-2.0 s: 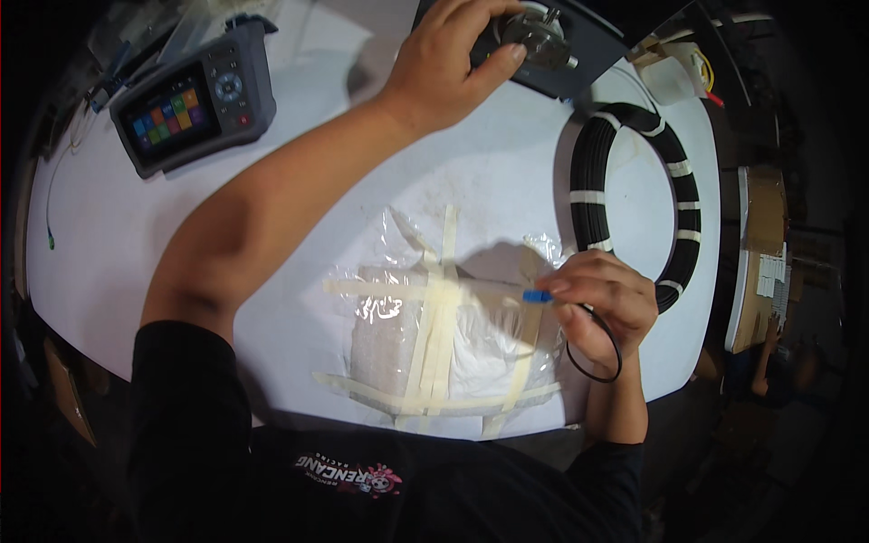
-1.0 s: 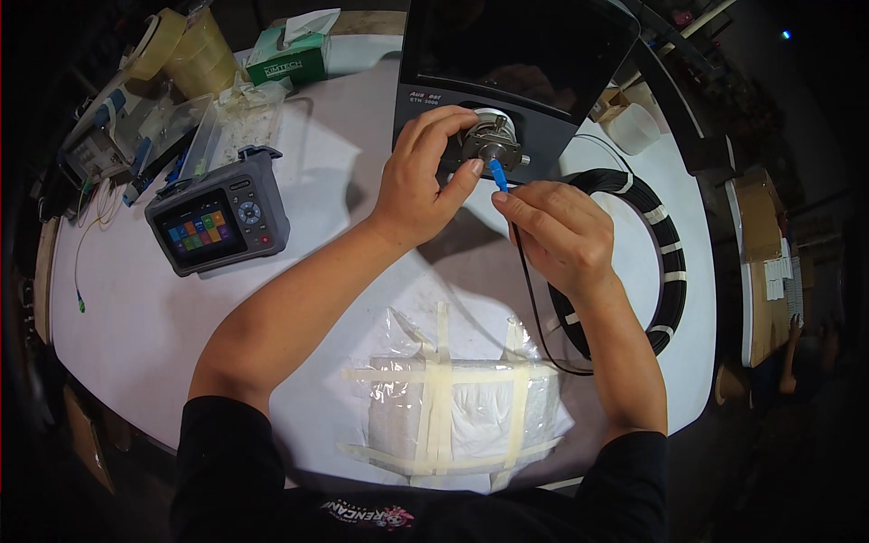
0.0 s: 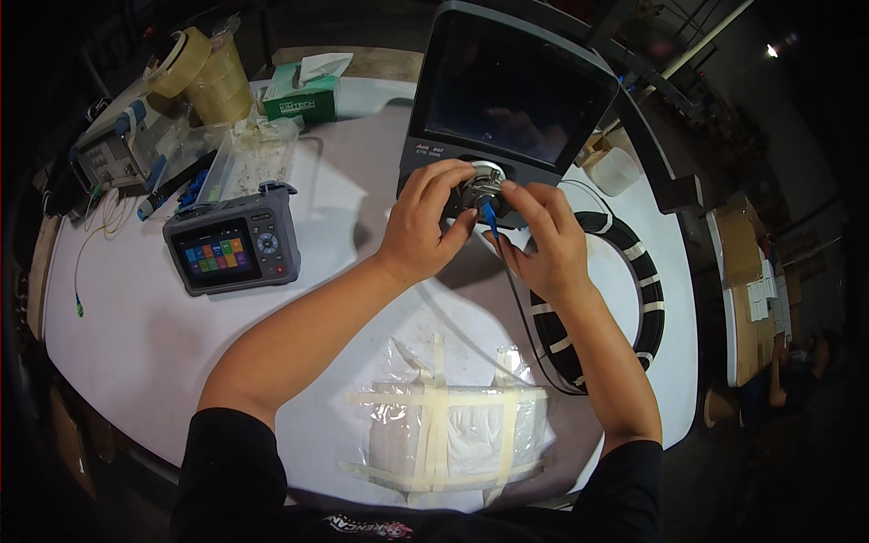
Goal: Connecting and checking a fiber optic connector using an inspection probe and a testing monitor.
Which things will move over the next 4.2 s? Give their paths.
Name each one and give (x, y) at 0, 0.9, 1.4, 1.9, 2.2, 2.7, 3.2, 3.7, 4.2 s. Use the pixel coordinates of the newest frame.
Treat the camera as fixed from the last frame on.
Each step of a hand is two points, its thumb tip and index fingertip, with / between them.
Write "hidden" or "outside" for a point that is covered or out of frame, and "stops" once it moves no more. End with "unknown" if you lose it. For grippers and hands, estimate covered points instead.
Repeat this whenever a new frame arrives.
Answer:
left hand: (464, 210)/(472, 170) (468, 206)/(479, 171) (468, 207)/(478, 169) (471, 207)/(478, 168) (470, 204)/(478, 169) (480, 215)/(488, 170) (489, 222)/(486, 167) (493, 229)/(487, 171) (493, 228)/(486, 171)
right hand: (498, 233)/(502, 188) (492, 231)/(497, 215) (491, 232)/(493, 218) (495, 220)/(510, 176) (494, 218)/(505, 175) (496, 227)/(500, 168) stops

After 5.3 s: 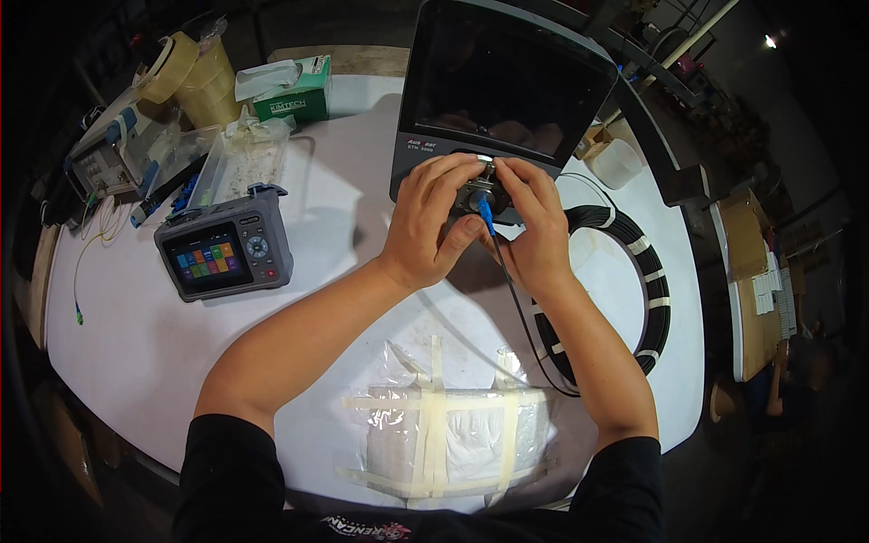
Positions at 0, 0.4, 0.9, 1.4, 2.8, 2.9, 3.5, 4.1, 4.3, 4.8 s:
right hand: (487, 221)/(494, 163) (488, 220)/(494, 164) (483, 222)/(492, 163) (488, 226)/(495, 165) (514, 207)/(509, 177) (514, 206)/(509, 177) (513, 192)/(509, 174) stops

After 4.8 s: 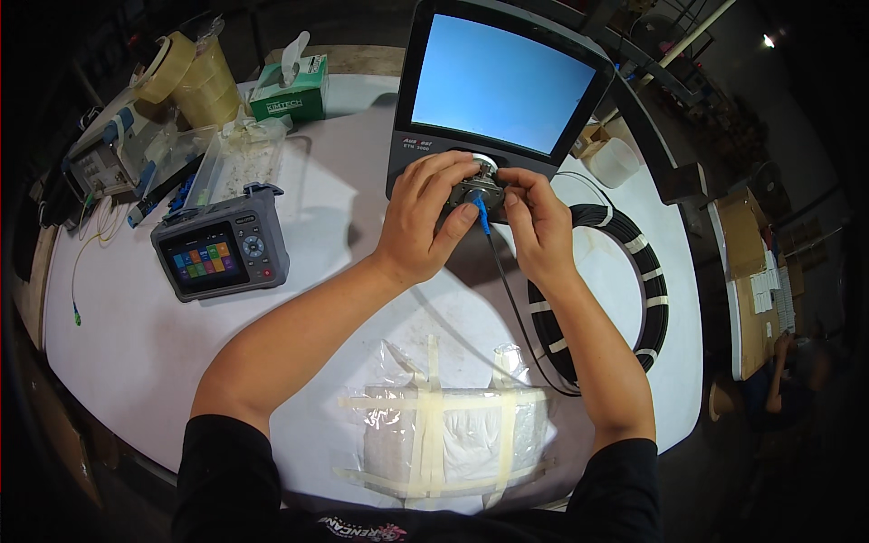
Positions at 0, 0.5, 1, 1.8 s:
left hand: (477, 207)/(473, 169) (443, 168)/(464, 203) (450, 146)/(494, 201) (453, 148)/(490, 195)
right hand: (509, 193)/(500, 175) (506, 192)/(500, 176) (482, 217)/(493, 146) (484, 215)/(495, 142)

